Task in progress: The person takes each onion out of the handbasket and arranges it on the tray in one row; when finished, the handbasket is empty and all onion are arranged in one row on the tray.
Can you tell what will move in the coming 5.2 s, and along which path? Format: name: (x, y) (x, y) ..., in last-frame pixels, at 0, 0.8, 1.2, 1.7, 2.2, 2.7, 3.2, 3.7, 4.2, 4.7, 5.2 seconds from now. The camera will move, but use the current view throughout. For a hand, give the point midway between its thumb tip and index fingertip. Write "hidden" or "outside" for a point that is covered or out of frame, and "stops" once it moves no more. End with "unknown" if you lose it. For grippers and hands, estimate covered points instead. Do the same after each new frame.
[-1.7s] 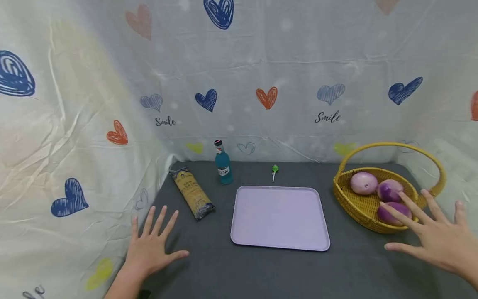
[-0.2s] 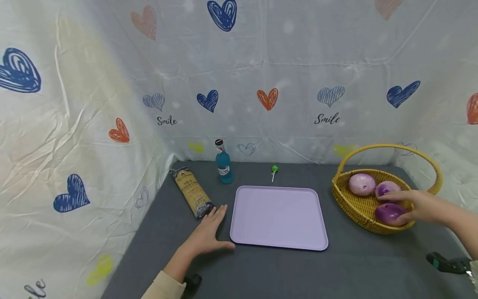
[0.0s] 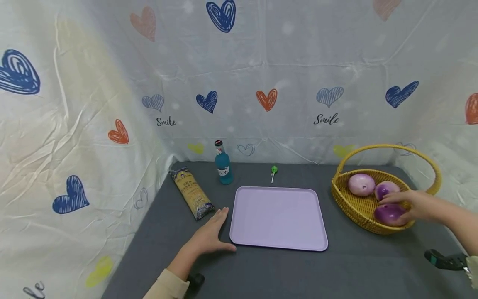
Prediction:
purple and white onion: (391, 214) (390, 214) (389, 209) (387, 205) (385, 203) (380, 201) (375, 201) (370, 200) (365, 199) (361, 199) (356, 199)
right hand: (386, 214) (383, 215) (383, 212) (383, 207) (382, 206) (377, 204) (374, 204) (369, 203) (365, 203) (360, 204) (357, 202)

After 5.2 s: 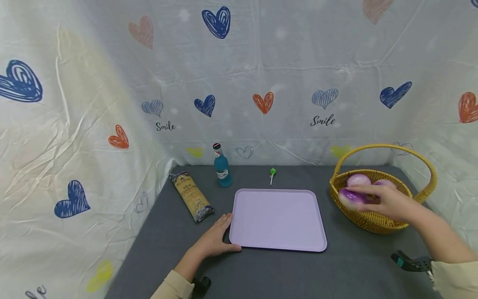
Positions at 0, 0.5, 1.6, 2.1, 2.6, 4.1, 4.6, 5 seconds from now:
purple and white onion: (353, 199) (345, 197) (337, 196) (334, 197) (331, 196) (324, 195) (319, 195) (316, 195)
right hand: (354, 202) (345, 199) (335, 198) (332, 199) (330, 198) (323, 197) (318, 197) (315, 197)

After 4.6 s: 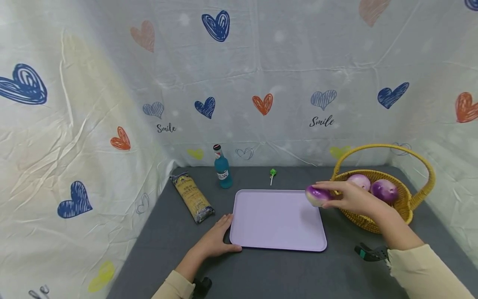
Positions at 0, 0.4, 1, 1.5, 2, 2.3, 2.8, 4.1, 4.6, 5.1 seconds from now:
purple and white onion: (318, 195) (315, 195) (311, 195) (306, 195) (301, 196) (299, 195) (294, 196) (281, 197) (278, 197) (272, 199)
right hand: (317, 197) (314, 197) (310, 197) (305, 196) (300, 197) (298, 197) (293, 198) (280, 199) (275, 199) (271, 201)

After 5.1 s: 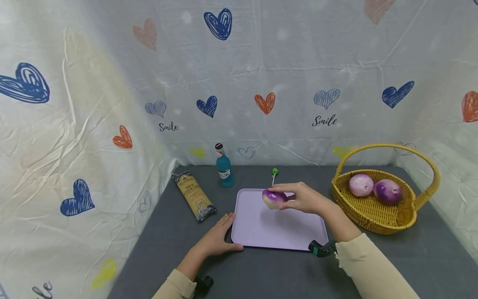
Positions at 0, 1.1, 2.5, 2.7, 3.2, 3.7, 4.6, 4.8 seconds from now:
purple and white onion: (274, 199) (264, 199) (253, 206) (251, 207) (250, 209) stops
right hand: (272, 200) (263, 201) (251, 207) (249, 208) (247, 210) stops

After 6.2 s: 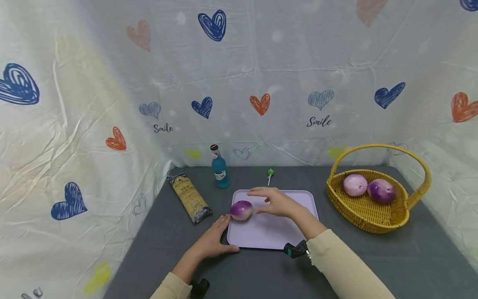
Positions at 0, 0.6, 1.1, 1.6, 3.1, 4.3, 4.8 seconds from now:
right hand: (250, 204) (256, 200) (261, 198) (268, 197) (293, 190) (312, 186) (319, 185)

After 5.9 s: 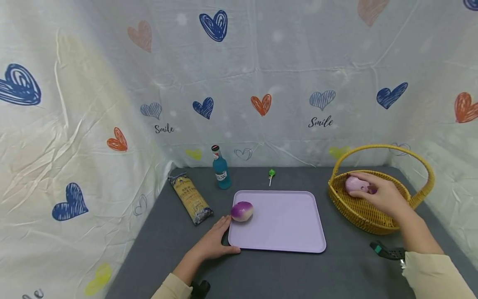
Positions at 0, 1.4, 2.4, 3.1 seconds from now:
right hand: (350, 184) (370, 188) (376, 190) (377, 192)

